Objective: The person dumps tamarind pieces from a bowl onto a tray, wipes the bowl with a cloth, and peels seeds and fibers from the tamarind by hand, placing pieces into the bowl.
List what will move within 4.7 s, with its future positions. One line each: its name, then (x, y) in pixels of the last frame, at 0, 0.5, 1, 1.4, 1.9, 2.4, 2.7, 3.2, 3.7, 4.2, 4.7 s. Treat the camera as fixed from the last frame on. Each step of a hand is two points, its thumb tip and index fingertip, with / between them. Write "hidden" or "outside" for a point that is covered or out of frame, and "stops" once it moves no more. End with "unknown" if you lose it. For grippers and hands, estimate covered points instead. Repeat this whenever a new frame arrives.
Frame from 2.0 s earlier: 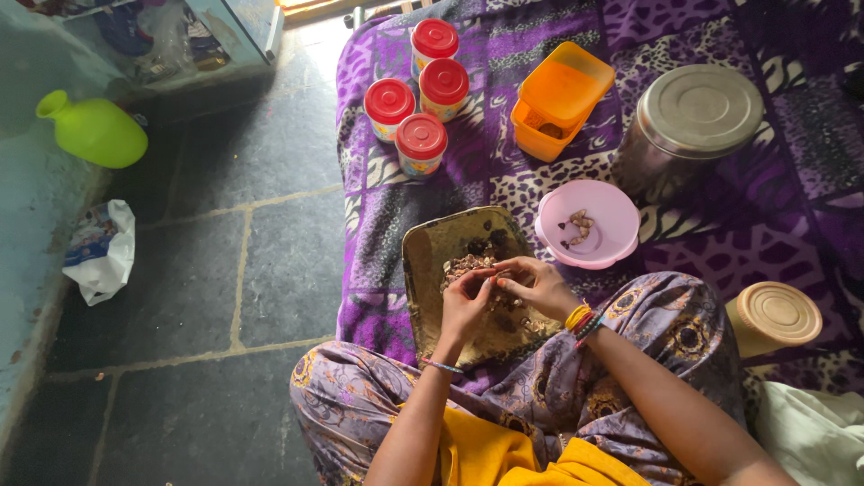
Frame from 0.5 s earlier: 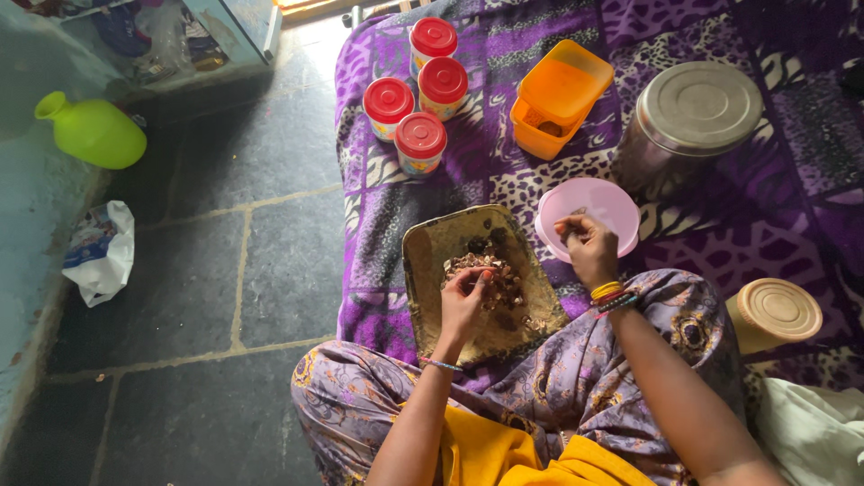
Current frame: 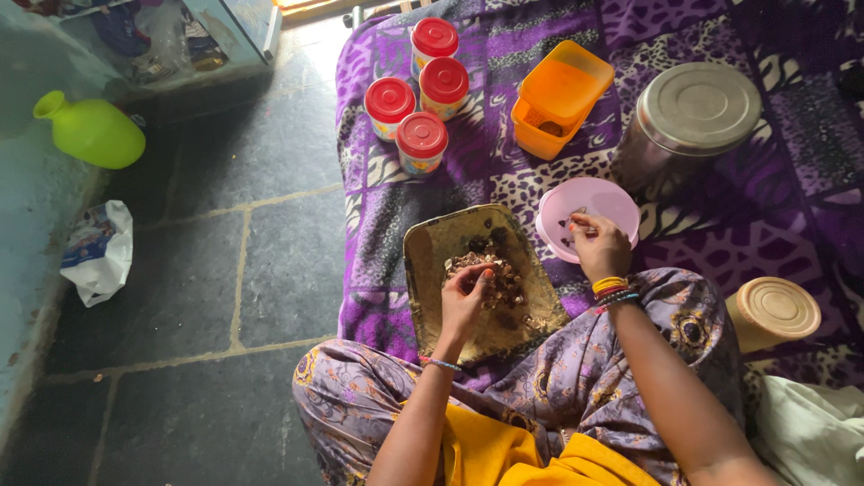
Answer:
brown tamarind piece: (487, 273) (494, 269) (494, 270) (496, 270) (497, 273) (494, 274) (499, 277) (577, 216) hidden hidden hidden
right hand: (573, 224)/(577, 215) (523, 272)/(509, 261) (501, 281)/(496, 269) (502, 275)/(500, 270) (504, 277)/(500, 271) (502, 279)/(499, 275) (503, 279)/(503, 276) (578, 217)/(585, 215) (503, 296)/(502, 260) (512, 292)/(520, 275) (513, 284)/(517, 275)

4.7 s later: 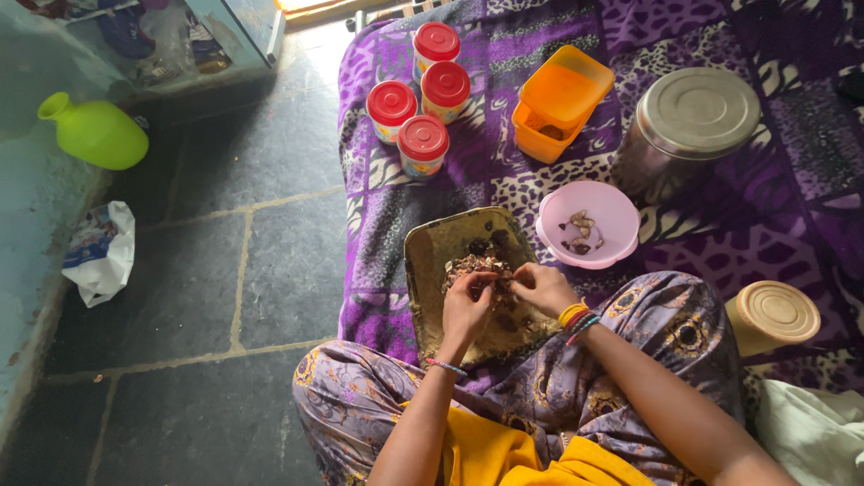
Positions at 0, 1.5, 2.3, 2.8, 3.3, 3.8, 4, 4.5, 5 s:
brown tamarind piece: (505, 279) (492, 273) (491, 275) (489, 274) (486, 280) (495, 277) (490, 277) (483, 271) (473, 269)
left hand: (490, 286)/(494, 277) (489, 275)/(490, 280) (485, 275)/(484, 273) (479, 274)/(484, 274) (473, 270)/(491, 272) (491, 276)/(496, 277) (485, 276)/(489, 273) (472, 269)/(479, 270) (467, 269)/(475, 269)
right hand: (513, 286)/(517, 277) (505, 283)/(497, 270) (503, 282)/(500, 270) (503, 279)/(501, 271) (499, 289)/(493, 280) (501, 287)/(498, 280) (500, 287)/(496, 281) (506, 275)/(503, 268) (516, 264)/(513, 259)

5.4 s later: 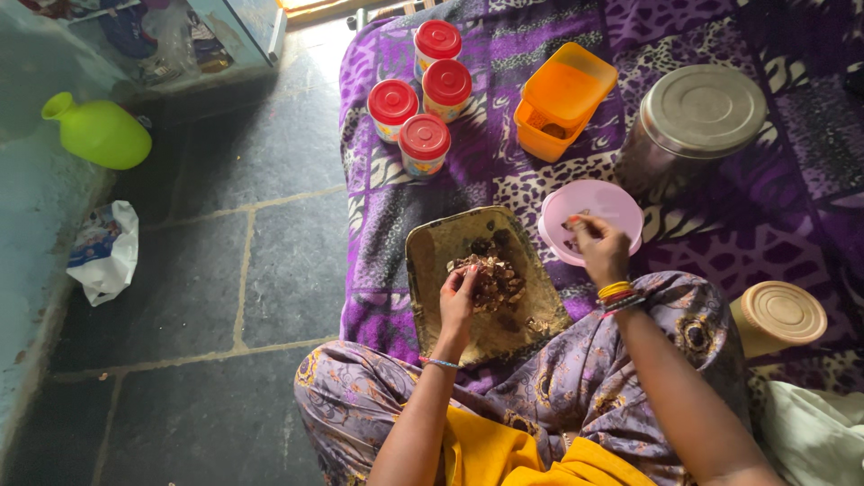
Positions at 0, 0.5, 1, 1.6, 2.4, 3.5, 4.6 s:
brown tamarind piece: (477, 269) (477, 270) (491, 277) (496, 273) (503, 276) (504, 277) (576, 224)
left hand: (472, 268)/(479, 269) (475, 269)/(480, 269) (491, 276)/(490, 272) (489, 275)/(491, 272) (498, 279)/(498, 275) (499, 280)/(501, 278) (494, 276)/(495, 272)
right hand: (573, 222)/(573, 218) (571, 225)/(566, 219) (501, 288)/(498, 280) (506, 278)/(504, 274) (508, 279)/(502, 274) (510, 277)/(501, 275) (572, 228)/(572, 224)

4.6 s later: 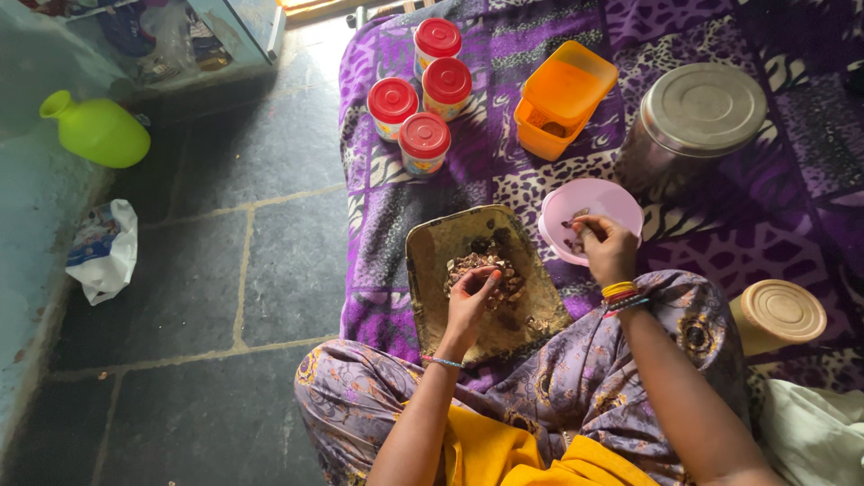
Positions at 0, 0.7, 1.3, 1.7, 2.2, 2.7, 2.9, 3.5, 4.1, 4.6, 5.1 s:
brown tamarind piece: hidden hidden (489, 274) (497, 270) (497, 270) (504, 273) stops
left hand: (495, 275)/(496, 270) (480, 268)/(494, 267) (482, 273)/(486, 254) (493, 272)/(493, 256) (491, 272)/(495, 266) (499, 274)/(502, 269) (500, 273)/(504, 271) (503, 278)/(505, 276) (497, 277)/(498, 277) (500, 277)/(500, 277) (505, 280)/(504, 279)
right hand: (574, 227)/(574, 223) (536, 265)/(524, 258) (498, 297)/(495, 276) (507, 280)/(503, 268) (512, 282)/(502, 262) (511, 281)/(502, 253) (513, 279)/(504, 251) (518, 276)/(507, 253) (511, 273)/(504, 265) (510, 277)/(504, 267) (512, 277)/(504, 254)

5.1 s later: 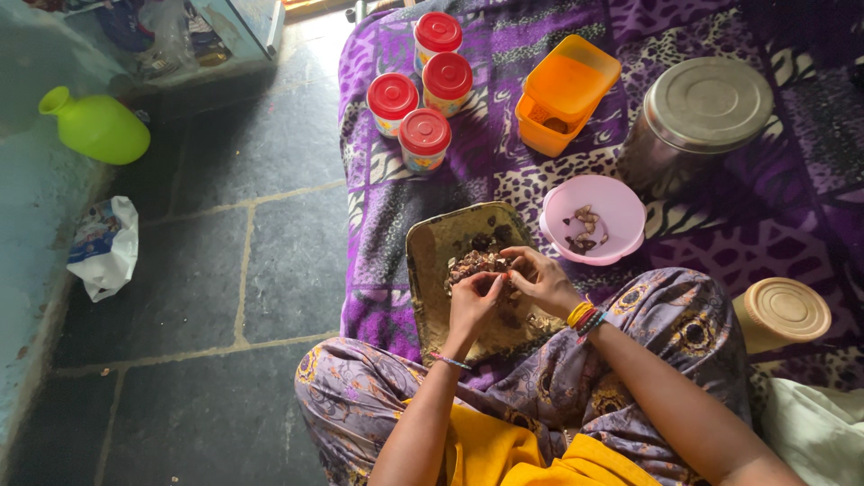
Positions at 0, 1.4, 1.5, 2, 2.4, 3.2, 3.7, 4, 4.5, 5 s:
brown tamarind piece: (506, 274) (569, 218) (580, 213) hidden hidden hidden hidden hidden hidden hidden
brown tamarind piece: hidden hidden hidden hidden hidden (532, 320) (536, 321) (529, 299) (501, 270) (507, 271)
left hand: (504, 277)/(503, 276) (486, 269)/(489, 262) (486, 269)/(488, 260) (492, 273)/(481, 248) (506, 282)/(505, 265) (529, 329)/(539, 309) (525, 333)/(539, 313) (528, 315)/(532, 295) (501, 284)/(495, 252) (508, 279)/(504, 262)
right hand: (511, 275)/(503, 252) (575, 220)/(570, 208) (582, 218)/(581, 203) (500, 275)/(500, 262) (558, 226)/(561, 224) (594, 219)/(599, 217) (595, 212)/(608, 213) (578, 219)/(578, 215) (509, 272)/(508, 266) (511, 269)/(510, 265)

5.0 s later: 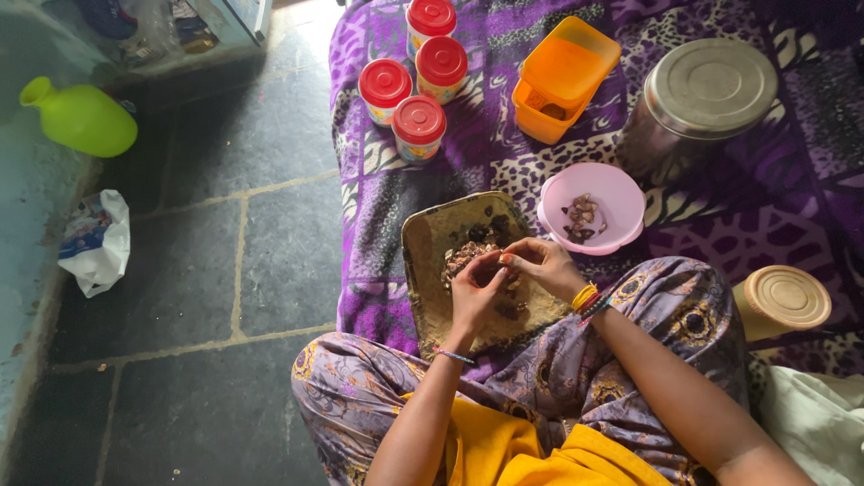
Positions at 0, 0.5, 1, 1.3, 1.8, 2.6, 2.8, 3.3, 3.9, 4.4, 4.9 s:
brown tamarind piece: (504, 261) (509, 252) (508, 250) (509, 249) (517, 242) (503, 256) (506, 258) (577, 203) hidden hidden hidden
brown tamarind piece: hidden hidden hidden hidden hidden hidden hidden (500, 265) (497, 262) (495, 262) (510, 240)
left hand: (505, 269)/(501, 252) (505, 265)/(503, 248) (498, 259)/(503, 249) (498, 259)/(503, 249) (490, 258)/(493, 250) (499, 265)/(502, 257) (503, 267)/(504, 262) (498, 263)/(498, 271) (493, 262)/(494, 272) (492, 261)/(498, 268) (494, 262)/(499, 262)
right hand: (508, 259)/(507, 255) (519, 250)/(514, 237) (519, 244)/(520, 225) (522, 244)/(521, 226) (532, 239)/(519, 230) (511, 257)/(505, 247) (513, 258)/(507, 249) (578, 203)/(580, 195) (508, 266)/(502, 255) (507, 266)/(503, 261) (524, 243)/(519, 238)

